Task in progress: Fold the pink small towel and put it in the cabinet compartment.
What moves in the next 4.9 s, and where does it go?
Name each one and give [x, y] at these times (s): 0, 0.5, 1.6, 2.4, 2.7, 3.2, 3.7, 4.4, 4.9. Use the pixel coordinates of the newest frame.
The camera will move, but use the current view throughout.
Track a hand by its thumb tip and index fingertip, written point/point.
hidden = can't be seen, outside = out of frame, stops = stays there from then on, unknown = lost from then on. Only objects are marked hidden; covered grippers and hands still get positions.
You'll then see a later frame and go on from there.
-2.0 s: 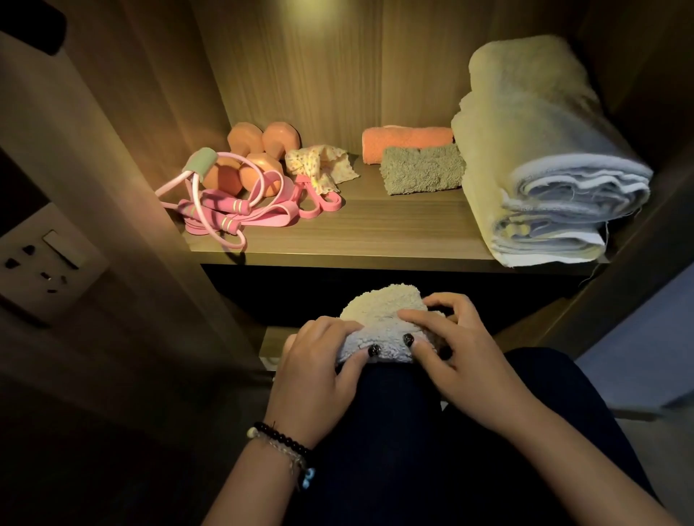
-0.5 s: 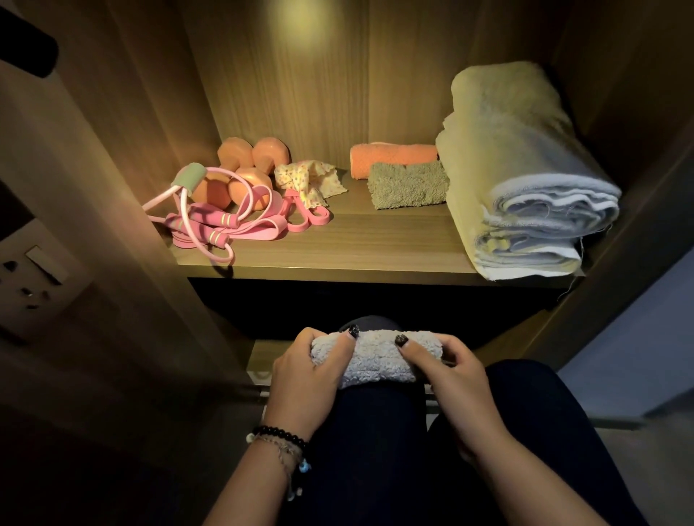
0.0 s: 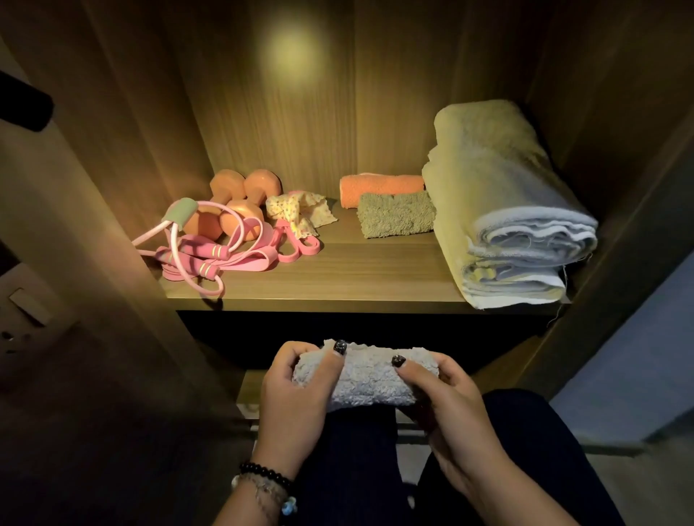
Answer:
small gray textured towel: [367, 375] [393, 307] [398, 242] [391, 231] [392, 231] [396, 225] [395, 232] stops
small towel with colorful dot pattern: [300, 213] [300, 213] [300, 213] [300, 213] [308, 207] [335, 215] [329, 237] stops
left hand: [339, 350]/[326, 362] [371, 303]/[372, 288] [384, 234]/[367, 229] [356, 219]/[355, 210] [309, 221]/[290, 198] [334, 214]/[332, 203] [358, 273]/[353, 235] [534, 335]/[510, 225] outside
right hand: [396, 370]/[400, 357] [413, 294]/[430, 287] [420, 258]/[406, 241] [407, 259]/[393, 234] [405, 256]/[386, 234] [401, 262]/[390, 240] [405, 267]/[402, 234] [636, 374]/[664, 271] outside

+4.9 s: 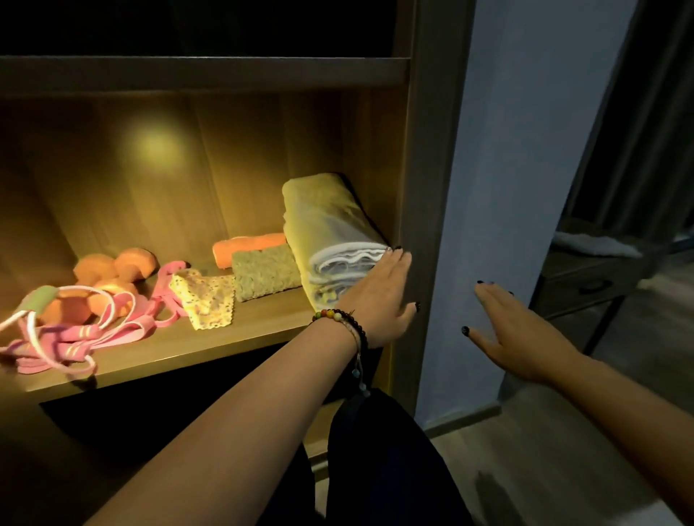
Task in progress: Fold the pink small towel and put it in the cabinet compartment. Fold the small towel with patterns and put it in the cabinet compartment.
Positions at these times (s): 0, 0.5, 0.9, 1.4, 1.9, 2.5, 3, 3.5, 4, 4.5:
small gray textured towel: [596, 245] [596, 245] [596, 245] [596, 245] [596, 245] [596, 245] [596, 245] [595, 244] [681, 164] outside
left hand: [418, 296]/[409, 244] [467, 250]/[475, 216] [505, 168]/[522, 136] [583, 126]/[595, 100] [659, 167]/[653, 149] [630, 220]/[624, 206] [607, 262]/[590, 257] [602, 249]/[588, 253] [658, 179]/[658, 171] outside
right hand: [462, 327]/[474, 283] [498, 267]/[509, 245] [534, 185]/[555, 176] [623, 139]/[649, 122] outside outside [667, 222]/[656, 217] [668, 223]/[650, 226] [690, 169]/[688, 153] outside/[684, 94]

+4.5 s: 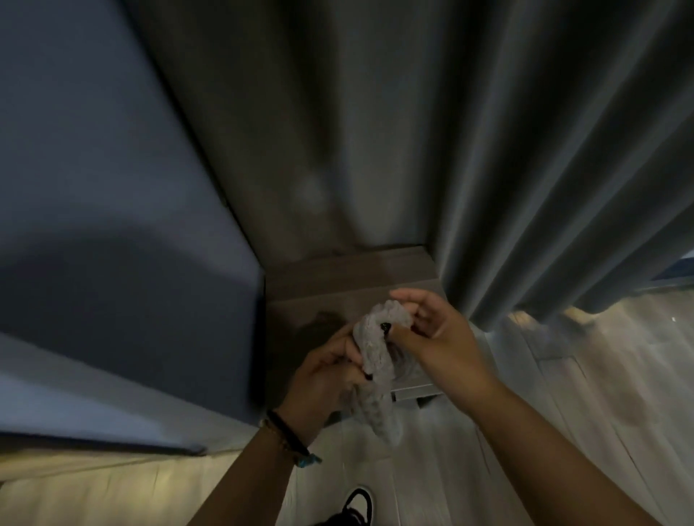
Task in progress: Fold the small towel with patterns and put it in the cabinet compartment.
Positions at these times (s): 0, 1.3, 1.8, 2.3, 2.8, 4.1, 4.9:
small gray textured towel: [381, 358] outside outside outside outside outside outside
left hand: [368, 377]/[366, 371] outside outside outside outside outside outside
right hand: [388, 331]/[389, 299] outside outside outside outside outside outside

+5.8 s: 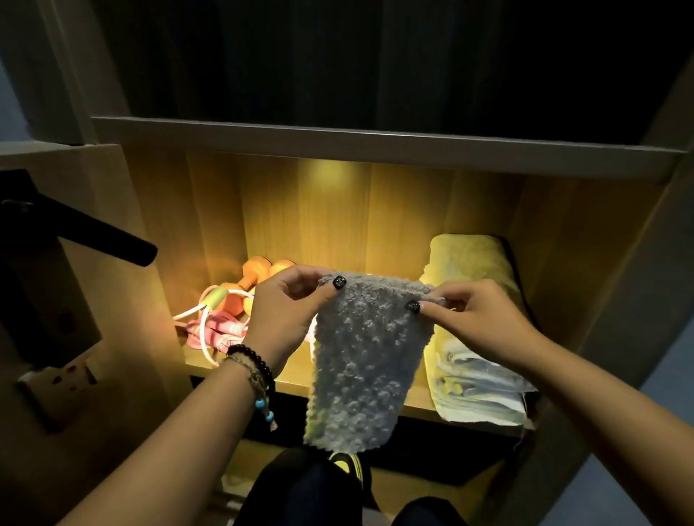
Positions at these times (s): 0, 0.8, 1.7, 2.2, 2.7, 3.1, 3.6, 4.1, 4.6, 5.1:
small gray textured towel: [364, 356] [391, 331] [341, 379] [335, 448] [336, 463] [340, 458] [352, 459] [338, 451] [325, 441] [326, 440]
left hand: [339, 284]/[336, 277] [343, 273]/[342, 278] [301, 414]/[307, 407] [281, 482]/[282, 488] [290, 477]/[283, 477] [304, 482]/[312, 479] [323, 521]/[337, 495] [317, 465]/[317, 472] [295, 450]/[297, 437] [304, 476]/[317, 458]
right hand: [414, 306]/[421, 318] [411, 290]/[418, 298] [382, 430]/[388, 433] [375, 518]/[382, 519] [371, 516]/[368, 516] [358, 519]/[348, 507] outside/[358, 504] [353, 483]/[358, 491] [346, 491]/[335, 471] [342, 483]/[336, 467]

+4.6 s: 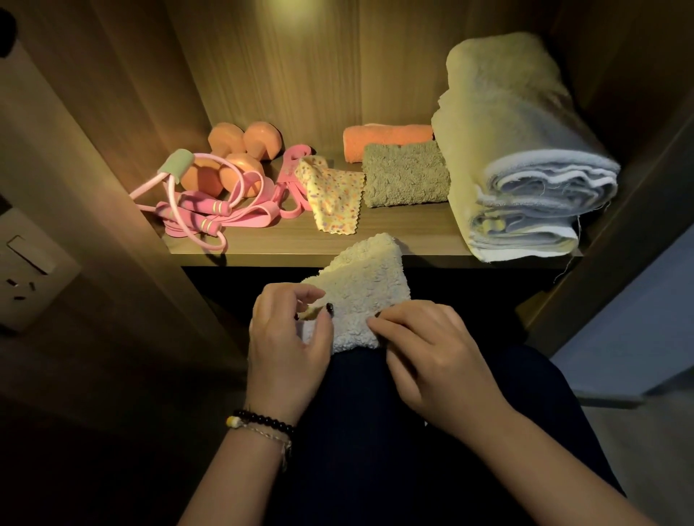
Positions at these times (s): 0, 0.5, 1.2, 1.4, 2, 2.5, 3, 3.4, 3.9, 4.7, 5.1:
small gray textured towel: [358, 295] [361, 292] [357, 314] [356, 316] [358, 322] [353, 307] [354, 312] [351, 323] [350, 318] [394, 240] [397, 210]
left hand: [324, 309]/[324, 295] [342, 331]/[353, 312] [339, 314]/[321, 319] [349, 336]/[330, 342] [352, 337]/[331, 329] [331, 306]/[320, 298] [341, 328]/[331, 299] [325, 300]/[303, 308] [320, 316]/[257, 300] [370, 243]/[350, 237] [378, 215]/[361, 211]
right hand: [392, 340]/[375, 322] [387, 332]/[376, 318] [390, 335]/[379, 329] [397, 361]/[380, 338] [394, 327]/[391, 347] [382, 349]/[373, 319] [389, 331]/[380, 299] [379, 299]/[374, 309] [382, 283]/[399, 300] [421, 224]/[424, 228] [426, 197]/[423, 197]

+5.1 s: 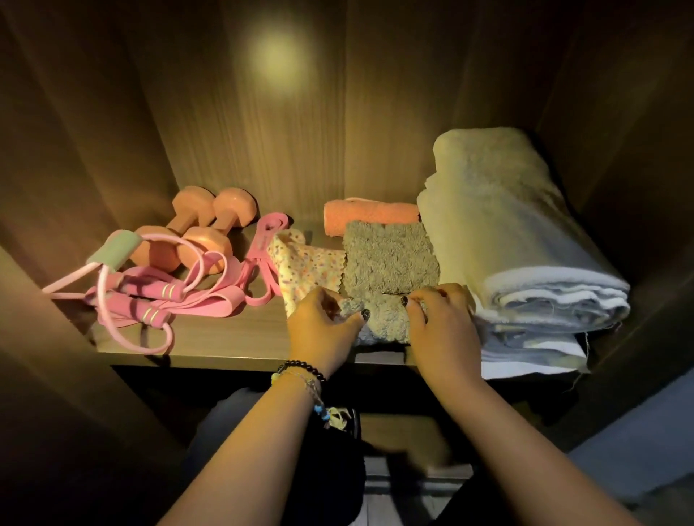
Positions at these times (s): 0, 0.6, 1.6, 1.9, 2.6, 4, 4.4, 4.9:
small gray textured towel: [384, 319] [375, 286] [410, 319] stops
small towel with colorful dot pattern: [307, 268] [306, 257] [303, 287] [337, 302] [360, 388] outside outside [420, 525]
left hand: [360, 314]/[340, 309] [336, 282]/[312, 261] [298, 318]/[309, 288] [322, 313]/[333, 289] [274, 303]/[271, 316] [462, 517]/[458, 472] [408, 471]/[415, 453] [407, 485]/[408, 458]
right hand: [416, 298]/[411, 295] [398, 313]/[391, 289] [375, 350]/[348, 305] [352, 355]/[353, 295] [453, 399]/[465, 402] [480, 494]/[513, 463] [459, 469]/[455, 443] [450, 466]/[454, 475]

